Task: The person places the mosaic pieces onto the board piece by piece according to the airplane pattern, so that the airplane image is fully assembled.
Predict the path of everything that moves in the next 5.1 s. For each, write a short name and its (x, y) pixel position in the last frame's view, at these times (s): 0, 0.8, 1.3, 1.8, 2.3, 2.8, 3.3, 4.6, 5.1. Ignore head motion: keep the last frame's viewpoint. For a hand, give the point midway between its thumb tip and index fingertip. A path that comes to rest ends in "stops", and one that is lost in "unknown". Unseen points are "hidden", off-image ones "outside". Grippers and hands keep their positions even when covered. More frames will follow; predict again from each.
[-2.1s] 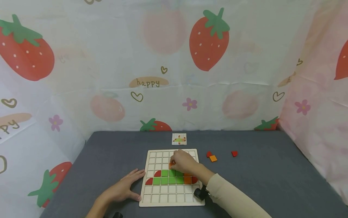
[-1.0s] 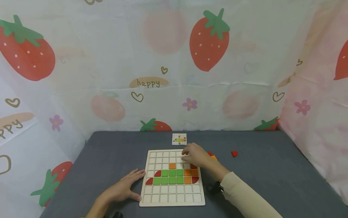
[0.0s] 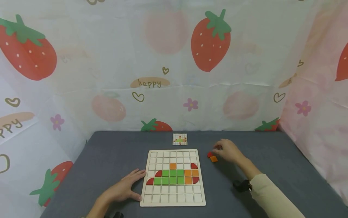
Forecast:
right hand: (208, 147) (222, 149) (227, 151) (227, 152) (227, 151) (226, 151) (225, 151) stops

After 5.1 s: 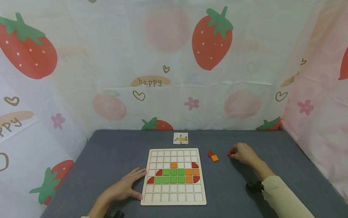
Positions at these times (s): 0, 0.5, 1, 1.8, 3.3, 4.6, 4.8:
red quarter-circle mosaic tile: (231, 153) (225, 150) (218, 146) (207, 143) (179, 153) (173, 158) (173, 158)
right hand: (224, 152) (219, 149) (213, 145) (203, 143) (177, 151) (171, 156) (171, 156)

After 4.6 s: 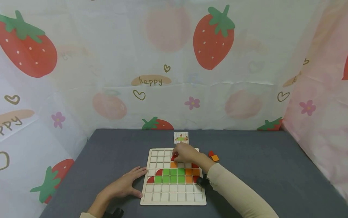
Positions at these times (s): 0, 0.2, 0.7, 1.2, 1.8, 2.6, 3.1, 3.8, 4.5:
orange square mosaic tile: (215, 158) (215, 158) (215, 158) (215, 158) (215, 158) (214, 158) (214, 159) (211, 162) (199, 171)
right hand: (171, 156) (171, 156) (173, 154) (185, 152) (203, 150) (210, 156) (210, 157) (207, 160) (196, 167)

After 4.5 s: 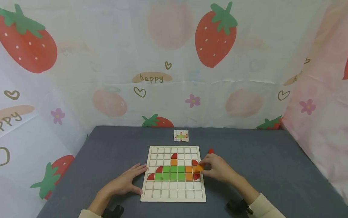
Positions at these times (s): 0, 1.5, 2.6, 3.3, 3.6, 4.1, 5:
orange square mosaic tile: (199, 168) (174, 183) stops
right hand: (196, 165) (171, 180) (171, 180) (175, 174) (183, 164) (196, 150) (204, 148)

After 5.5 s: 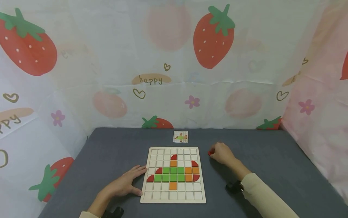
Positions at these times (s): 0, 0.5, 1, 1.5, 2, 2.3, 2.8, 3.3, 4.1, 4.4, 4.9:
red quarter-circle mosaic tile: (210, 153) (211, 153) (212, 153) (211, 155) (210, 155) (211, 154) (211, 155) (210, 155) (206, 160) (201, 166) (189, 174)
right hand: (206, 152) (207, 152) (205, 152) (206, 152) (206, 152) (206, 153) (207, 153) (206, 154) (200, 159) (196, 164) (186, 172)

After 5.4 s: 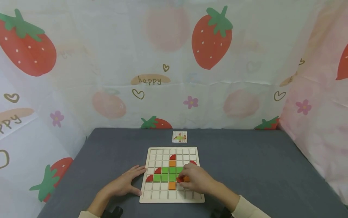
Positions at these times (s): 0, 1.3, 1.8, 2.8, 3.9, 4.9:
red quarter-circle mosaic tile: (179, 180) (172, 192) stops
right hand: (177, 177) (171, 190) (170, 189) (172, 189) (173, 186) unknown

